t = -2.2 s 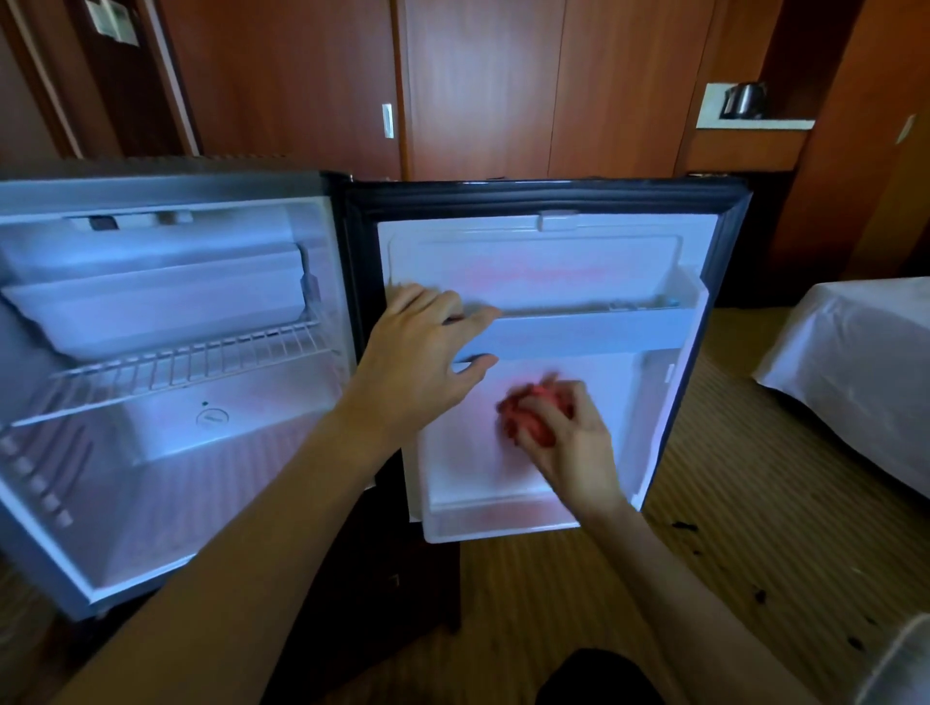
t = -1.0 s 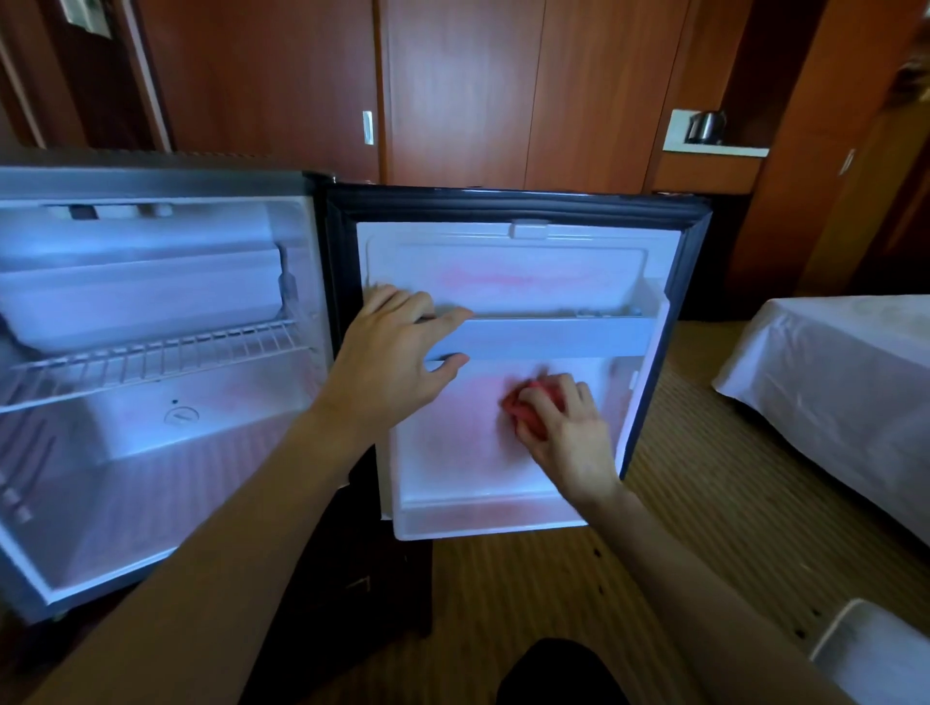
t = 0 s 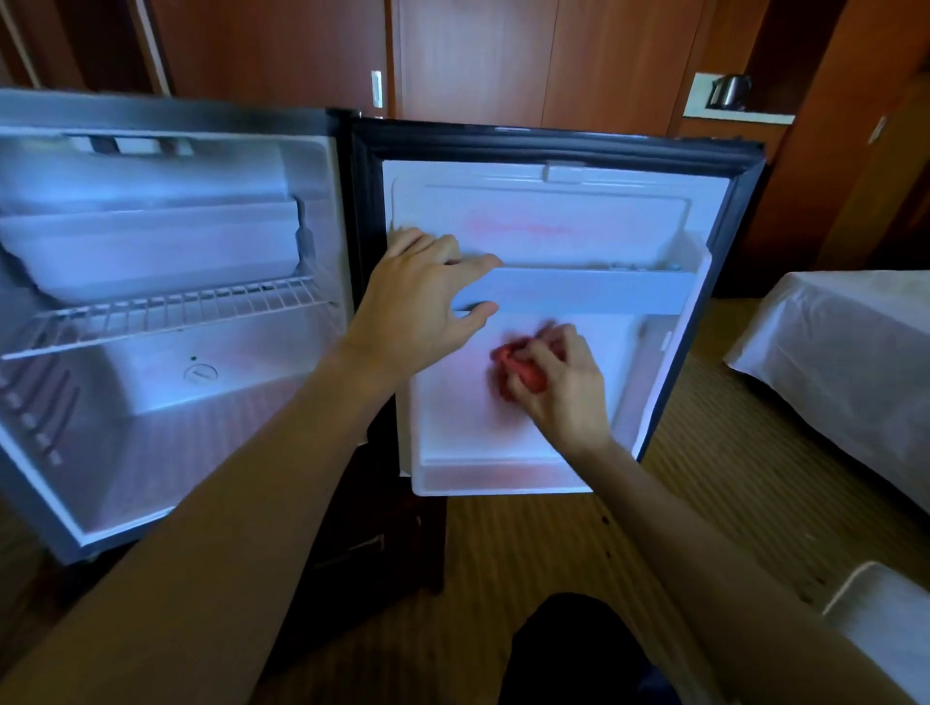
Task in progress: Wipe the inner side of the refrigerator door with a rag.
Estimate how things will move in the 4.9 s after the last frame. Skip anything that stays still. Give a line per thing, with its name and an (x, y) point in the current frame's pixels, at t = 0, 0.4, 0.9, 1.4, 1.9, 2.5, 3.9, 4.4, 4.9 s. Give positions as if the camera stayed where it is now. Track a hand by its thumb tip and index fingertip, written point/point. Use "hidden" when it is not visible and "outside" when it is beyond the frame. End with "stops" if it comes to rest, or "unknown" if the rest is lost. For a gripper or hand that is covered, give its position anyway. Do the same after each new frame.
red rag: (525, 365) (566, 369) (582, 350) (529, 351) (485, 369) (492, 396) (482, 378) (517, 389) (546, 375)
right hand: (514, 367)/(518, 351) (552, 376)/(553, 360) (564, 359)/(561, 338) (516, 361)/(516, 353) (475, 385)/(473, 377) (483, 400)/(482, 388) (468, 373)/(471, 370) (507, 392)/(509, 388) (529, 379)/(529, 366)

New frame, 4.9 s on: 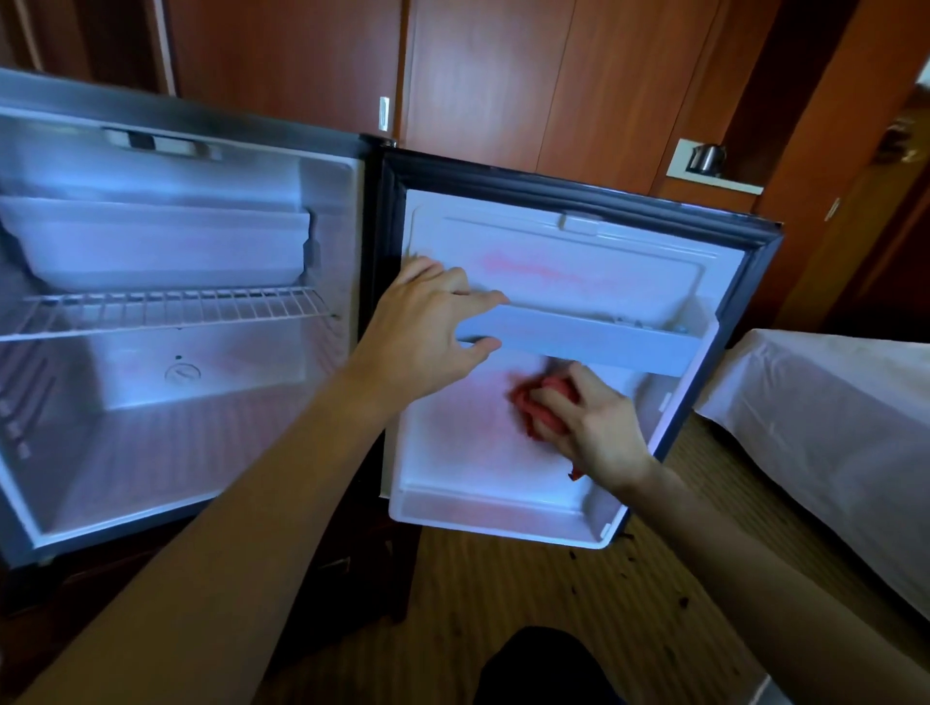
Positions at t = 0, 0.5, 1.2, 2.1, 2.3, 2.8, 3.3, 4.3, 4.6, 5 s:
red rag: (545, 407) (554, 415) (545, 466) (526, 416) (516, 458) (497, 464) (475, 455) (544, 427) (541, 472) (541, 419)
right hand: (529, 409)/(528, 397) (544, 418)/(545, 405) (532, 469)/(538, 450) (517, 413)/(527, 405) (502, 467)/(494, 463) (471, 481)/(462, 468) (459, 463)/(454, 458) (532, 435)/(526, 421) (529, 478)/(526, 466) (526, 415)/(532, 405)

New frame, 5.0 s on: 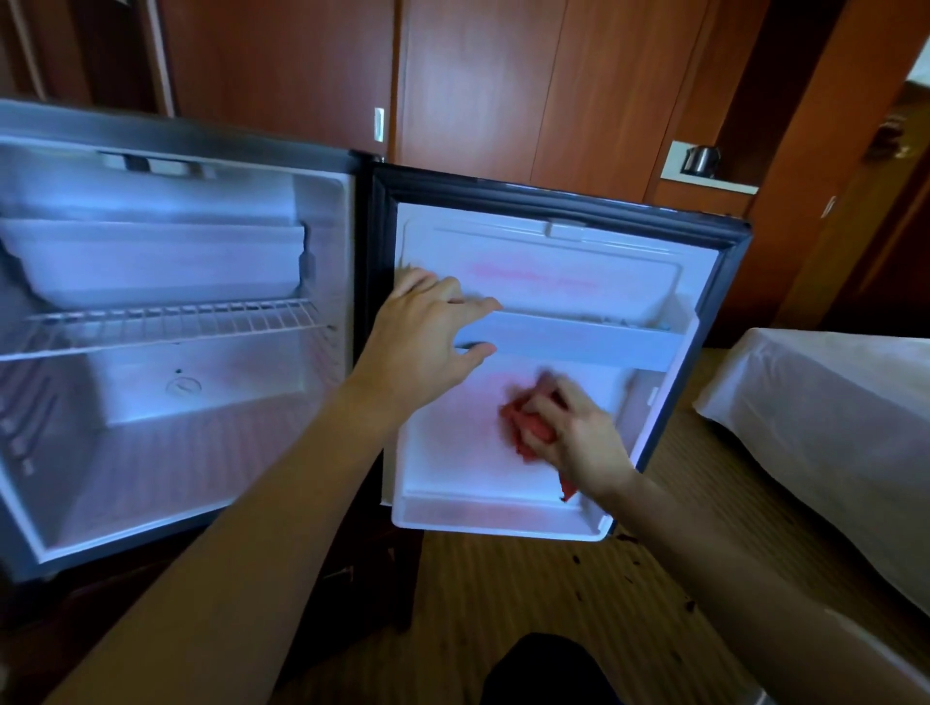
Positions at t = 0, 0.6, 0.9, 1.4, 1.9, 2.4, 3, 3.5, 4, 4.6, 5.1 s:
red rag: (533, 424) (443, 449) (531, 441) (541, 432) (477, 409) (444, 413) (486, 387) (524, 394) (572, 420) (536, 399) (535, 492)
right hand: (519, 420)/(525, 411) (441, 451)/(434, 446) (517, 444)/(515, 426) (525, 418)/(525, 411) (469, 378)/(471, 382) (435, 389)/(446, 365) (487, 376)/(489, 369) (525, 380)/(528, 379) (568, 405)/(574, 403) (514, 411)/(515, 401) (514, 510)/(516, 480)

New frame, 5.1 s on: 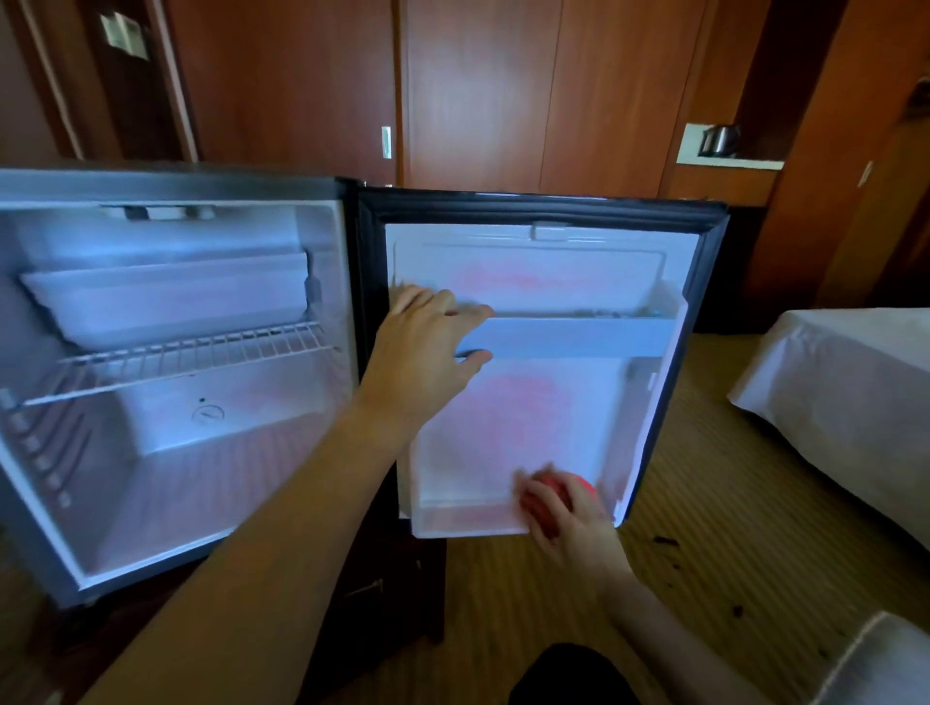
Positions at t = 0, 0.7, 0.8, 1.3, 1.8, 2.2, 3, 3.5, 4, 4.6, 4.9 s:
red rag: (549, 499) (554, 467) (564, 441) (536, 280) (590, 279) (506, 279) (634, 276) (500, 274) (470, 274) (502, 277) (603, 266)
left hand: (482, 352)/(477, 313) (486, 349)/(482, 311) (489, 359)/(489, 306) (461, 353)/(443, 308) (468, 352)/(444, 312) (461, 357)/(439, 313) stops
right hand: (528, 518)/(529, 488) (543, 484)/(538, 462) (559, 462)/(546, 440) (532, 293)/(531, 254) (575, 286)/(578, 264) (498, 290)/(497, 260) (614, 277)/(616, 259) (491, 279)/(487, 253) (468, 276)/(470, 253) (502, 276)/(499, 258) (586, 268)/(584, 250)

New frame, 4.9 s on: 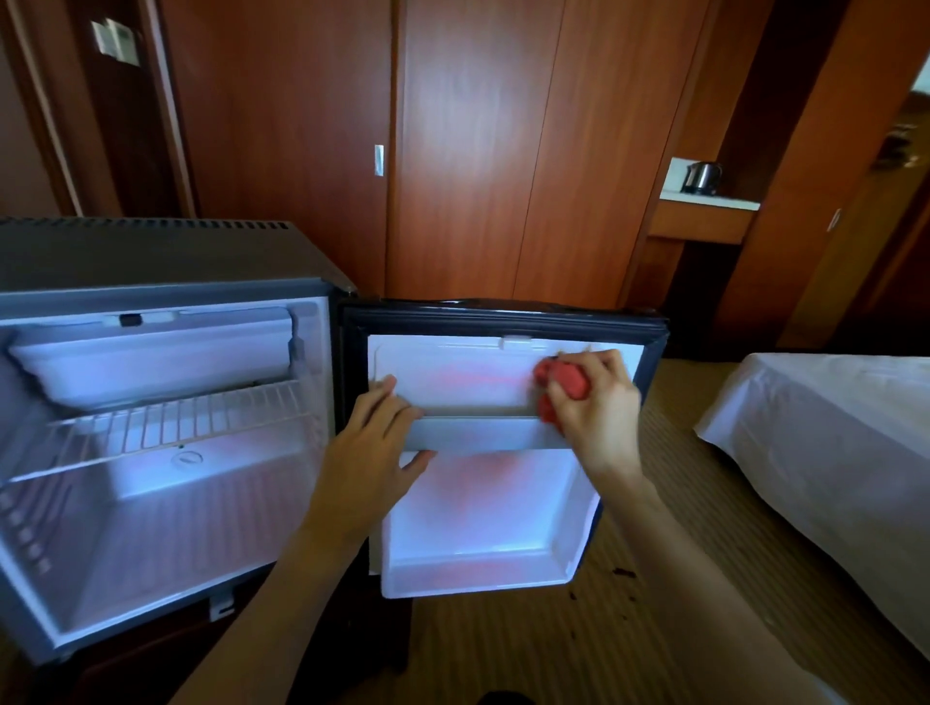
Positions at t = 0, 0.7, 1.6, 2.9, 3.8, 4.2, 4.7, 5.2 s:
red rag: (561, 382) (564, 384) (455, 390) (490, 385) (556, 428) (519, 435) (465, 448) (451, 455)
left hand: (429, 456)/(411, 416) (428, 455)/(410, 417) (425, 456)/(410, 414) (428, 451)/(415, 413) (422, 445)/(421, 410) stops
right hand: (546, 381)/(545, 366) (556, 383)/(553, 372) (445, 389)/(445, 365) (481, 383)/(473, 363) (547, 414)/(553, 411) (503, 436)/(504, 420) (457, 451)/(455, 435) (447, 452)/(446, 440)

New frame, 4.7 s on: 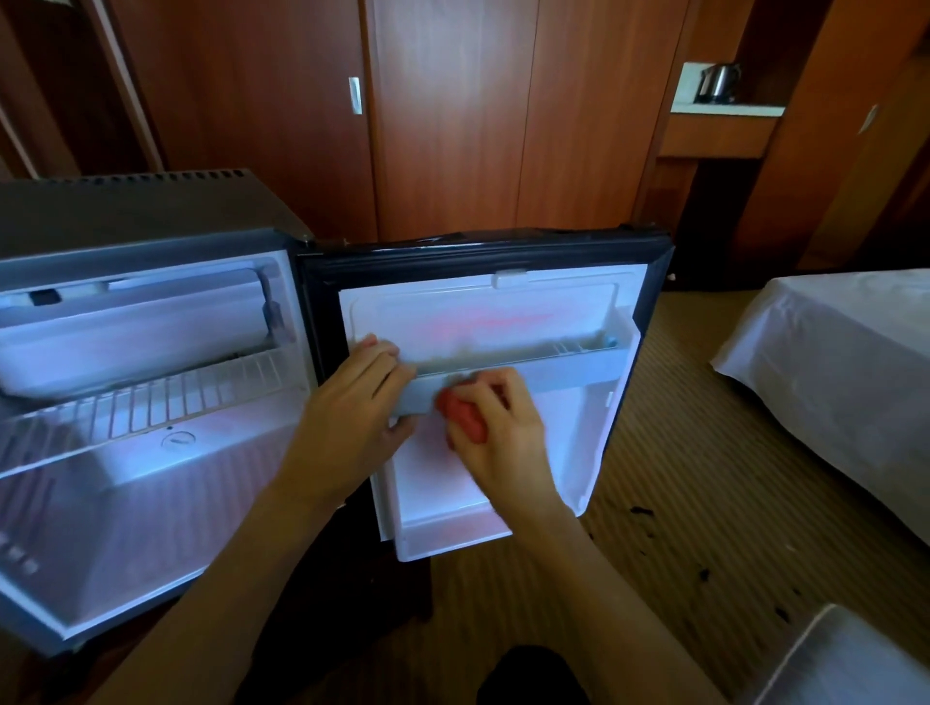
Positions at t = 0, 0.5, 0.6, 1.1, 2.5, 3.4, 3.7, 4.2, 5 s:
red rag: (462, 413) (447, 421) (499, 408) (485, 412) (488, 327) (533, 318) (450, 338) (474, 338) (447, 339)
left hand: (413, 405)/(407, 374) (415, 407)/(407, 375) (412, 406)/(407, 372) (412, 406)/(408, 370) (439, 296)/(435, 232) (439, 296)/(430, 234) (442, 298)/(434, 234) (454, 300)/(463, 225) (450, 296)/(462, 226)
right hand: (454, 417)/(450, 399) (442, 418)/(440, 405) (485, 416)/(485, 400) (474, 418)/(475, 406) (479, 339)/(494, 322) (525, 322)/(540, 315) (447, 339)/(452, 321) (463, 339)/(475, 328) (455, 336)/(461, 328)

